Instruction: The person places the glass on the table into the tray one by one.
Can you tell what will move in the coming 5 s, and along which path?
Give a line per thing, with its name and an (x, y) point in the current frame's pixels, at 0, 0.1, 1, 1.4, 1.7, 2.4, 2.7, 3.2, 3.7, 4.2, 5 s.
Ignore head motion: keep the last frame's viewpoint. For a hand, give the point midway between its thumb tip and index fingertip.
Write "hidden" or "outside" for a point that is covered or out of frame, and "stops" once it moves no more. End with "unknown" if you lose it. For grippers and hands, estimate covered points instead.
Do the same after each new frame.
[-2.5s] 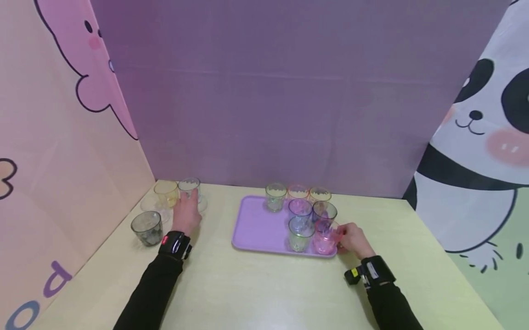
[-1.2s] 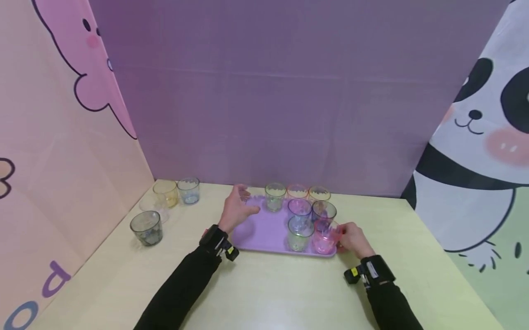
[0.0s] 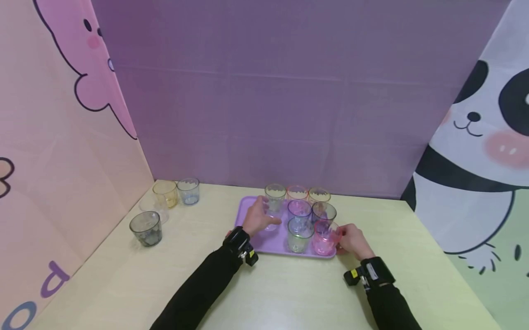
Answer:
left hand: (276, 211) (276, 211) (278, 213) (278, 212) (276, 212) (260, 209) (247, 205) (226, 202) (201, 195) (168, 206) (154, 228)

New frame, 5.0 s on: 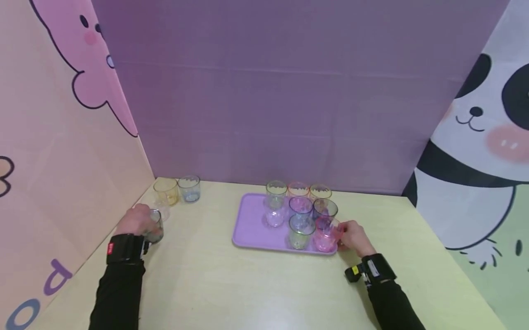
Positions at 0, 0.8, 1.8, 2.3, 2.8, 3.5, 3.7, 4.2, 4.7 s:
dark gray glass: (154, 228) (166, 225) (216, 213) (246, 217) (268, 225) (275, 228) stops
left hand: (156, 226) (171, 219) (224, 211) (252, 215) (273, 223) (280, 227) stops

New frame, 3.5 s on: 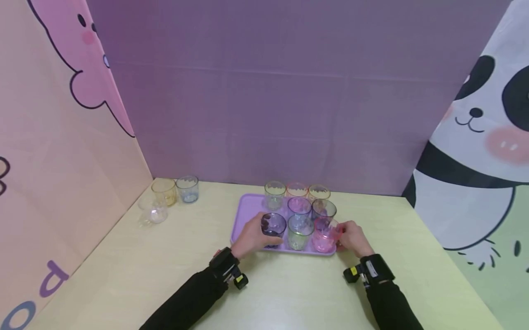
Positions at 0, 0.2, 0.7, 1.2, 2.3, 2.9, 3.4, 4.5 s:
left hand: (278, 228) (277, 227) (277, 226) (276, 228) (236, 196) (196, 186) (171, 187) (156, 204)

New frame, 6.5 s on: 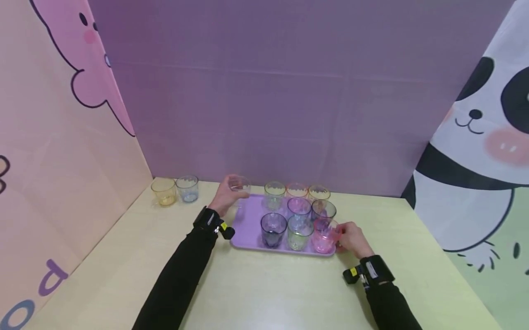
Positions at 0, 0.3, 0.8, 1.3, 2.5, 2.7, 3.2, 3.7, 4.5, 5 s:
clear glass cup with handle: (240, 189) (248, 193) (252, 194) stops
light blue glass: (188, 189) (188, 189) (188, 189) (188, 189) (188, 189) (188, 189) (188, 189) (190, 187) (197, 187) (205, 190)
left hand: (245, 186) (252, 188) (255, 190) (255, 189) (244, 189) (237, 186) (212, 179) (192, 187) (197, 183) (205, 185)

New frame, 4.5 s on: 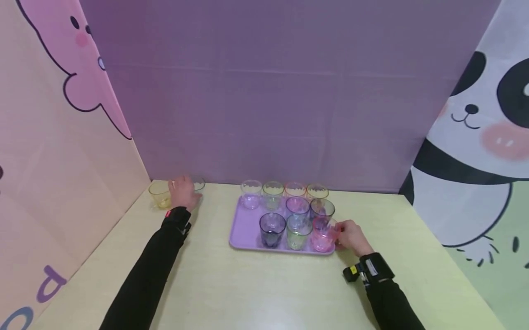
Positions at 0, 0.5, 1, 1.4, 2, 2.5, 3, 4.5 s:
light blue glass: (195, 189) (203, 191) (217, 193) (223, 199) (234, 203) (242, 207) (247, 209) (250, 209)
left hand: (194, 185) (203, 186) (220, 188) (229, 192) (240, 197) (248, 202) (250, 206) (238, 205)

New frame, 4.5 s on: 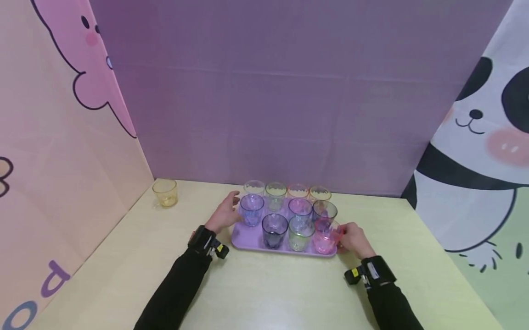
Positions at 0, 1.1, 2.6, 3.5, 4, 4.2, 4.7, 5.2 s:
yellow glass: (165, 192) (165, 188) (174, 189) (208, 196) (224, 211) (230, 215) (240, 223) (247, 227)
left hand: (241, 205) (181, 185) (176, 184) (215, 192) (232, 207) (237, 212) (246, 222) (251, 228)

